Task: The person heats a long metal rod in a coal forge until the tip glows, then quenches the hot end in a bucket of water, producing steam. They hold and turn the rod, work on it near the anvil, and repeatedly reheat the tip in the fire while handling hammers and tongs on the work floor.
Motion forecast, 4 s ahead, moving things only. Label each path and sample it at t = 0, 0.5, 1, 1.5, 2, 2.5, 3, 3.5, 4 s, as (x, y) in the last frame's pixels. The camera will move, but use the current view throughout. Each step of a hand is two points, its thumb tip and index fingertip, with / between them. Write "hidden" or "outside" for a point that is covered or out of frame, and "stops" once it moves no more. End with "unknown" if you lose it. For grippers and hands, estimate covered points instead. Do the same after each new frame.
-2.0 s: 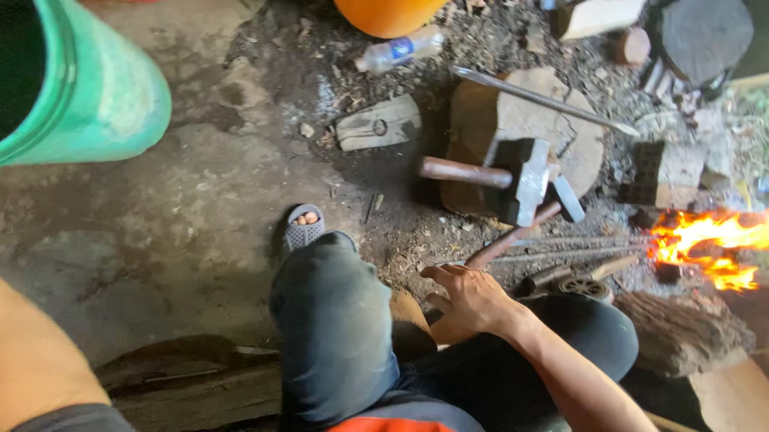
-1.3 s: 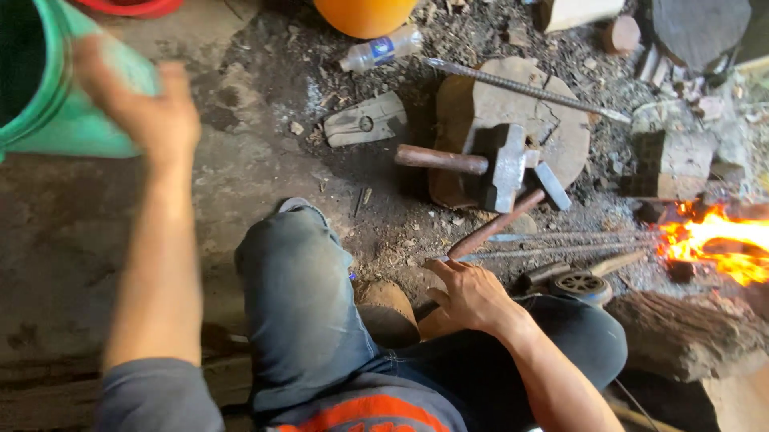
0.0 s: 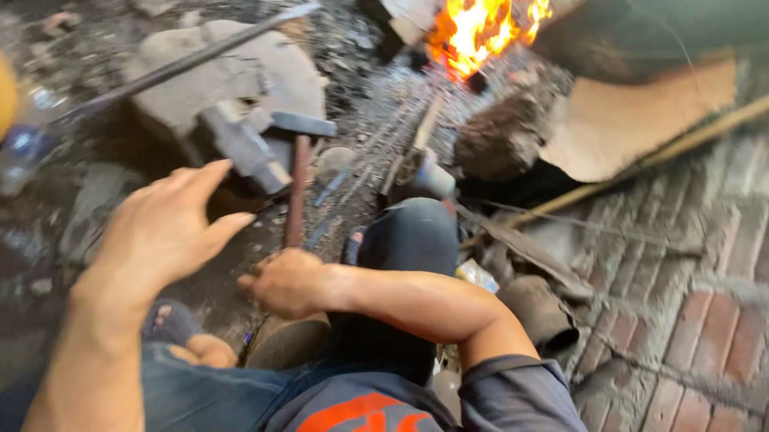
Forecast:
long steel rod with flattened tip: (367, 174) (367, 174) (390, 126) (393, 126) (397, 123) (401, 125) (402, 127) stops
left hand: (246, 218)/(223, 163) (259, 197)/(238, 149) (344, 191)/(335, 185) (336, 206)/(326, 201) (341, 203)/(334, 194) (354, 202)/(348, 205) (353, 206)/(346, 203) (350, 207)/(341, 200) (344, 209)/(338, 204)
right hand: (269, 302)/(247, 284) (354, 114)/(342, 111) (359, 149)/(372, 155) (362, 155)/(373, 160) (372, 145)/(375, 149) (375, 150)/(378, 154) (374, 151)/(376, 155) (372, 156)/(372, 158) (368, 153)/(373, 157)

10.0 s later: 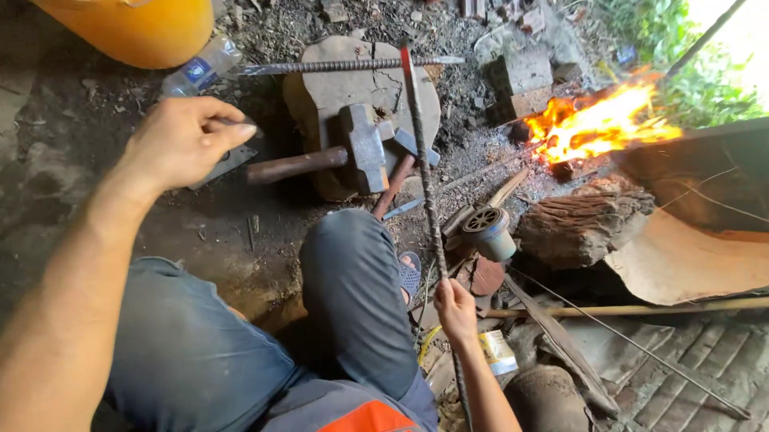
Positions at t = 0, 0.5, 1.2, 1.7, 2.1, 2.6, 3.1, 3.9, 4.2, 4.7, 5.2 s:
long steel rod with flattened tip: (435, 234) (412, 209) (374, 40) (376, 93) (380, 93) (379, 116) (375, 120) (387, 118) (399, 123) (409, 126) (408, 124)
left hand: (250, 130)/(239, 118) (226, 144)/(213, 126) (404, 115)/(427, 111) (412, 111)/(424, 128) (416, 111)/(422, 128) (411, 118)/(408, 158) (407, 119)/(410, 144) (418, 118)/(428, 109) (429, 121)/(436, 111) (439, 122)/(445, 110) (436, 120)/(442, 109)
right hand: (443, 279)/(436, 294) (423, 266)/(421, 279) (487, 121)/(493, 136) (462, 99)/(469, 88) (458, 111)/(469, 113) (444, 118)/(449, 106) (439, 116)/(445, 108) (462, 111)/(485, 98) (469, 114)/(482, 98) (477, 110)/(491, 94) (477, 109)/(493, 94)

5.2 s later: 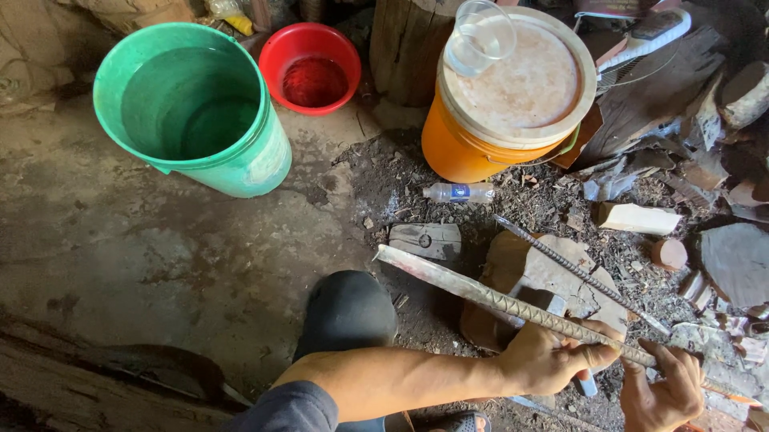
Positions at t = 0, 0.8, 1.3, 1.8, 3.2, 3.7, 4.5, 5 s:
long steel rod with flattened tip: (556, 324) (557, 323) (556, 322) (556, 325) (557, 320) (559, 318) (509, 102) (403, 49)
left hand: (608, 354)/(612, 344) (610, 354)/(615, 343) (609, 353)/(613, 344) (611, 356)/(615, 347) (611, 350)/(615, 342) (610, 346)/(617, 336) (415, 50)/(448, 75) (302, 26)/(321, 27)

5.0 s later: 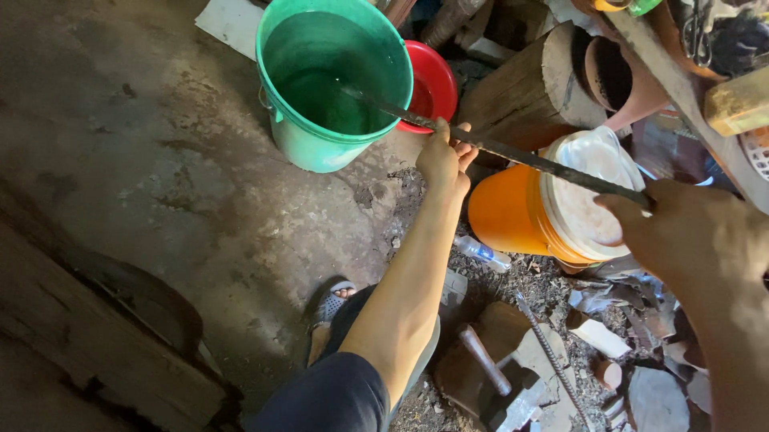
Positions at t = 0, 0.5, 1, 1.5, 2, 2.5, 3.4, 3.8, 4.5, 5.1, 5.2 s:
long steel rod with flattened tip: (529, 160) (514, 143) (519, 144) (552, 214) (556, 337) (549, 344) (542, 339) (543, 265) (511, 168) (433, 134) (422, 129)
left hand: (441, 118)/(451, 121) (425, 119)/(437, 117) (426, 115)/(448, 117) (583, 211)/(593, 231) (644, 394)/(629, 415) (656, 420)/outside (627, 378)/(625, 408) (496, 199)/(513, 211) (438, 162)/(438, 152) (444, 176)/(431, 162) (436, 177)/(440, 179)
right hand: (602, 198)/(649, 204) (507, 154)/(557, 170) (484, 145)/(511, 152) (652, 335)/(662, 336) outside outside (638, 431)/outside (698, 420)/(720, 426) (522, 181)/(557, 179) unknown

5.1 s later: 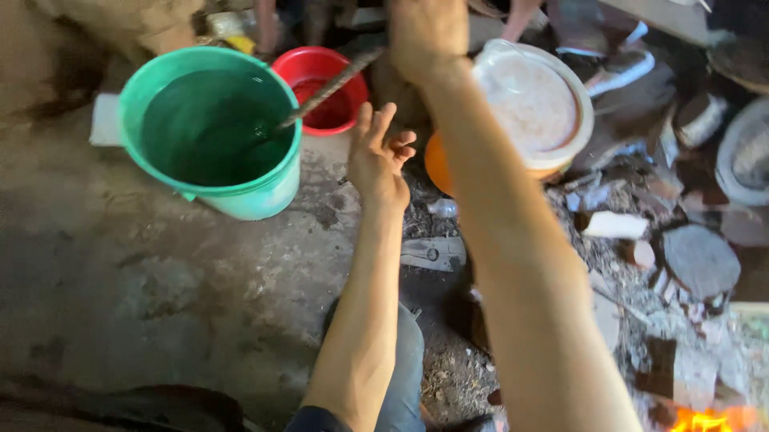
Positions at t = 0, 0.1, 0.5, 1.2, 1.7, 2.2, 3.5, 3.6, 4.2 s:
thick ribbed rebar chisel: (591, 282) (591, 282) (591, 282) (520, 261) (664, 384) outside (601, 423) stops
left hand: (379, 120)/(367, 108) (371, 122)/(379, 124) (395, 167)/(403, 164) (447, 237)/(451, 227) (565, 362)/(563, 357) (549, 417)/(549, 406) (531, 411)/(519, 406) (531, 411)/(519, 406) (539, 412)/(525, 406)

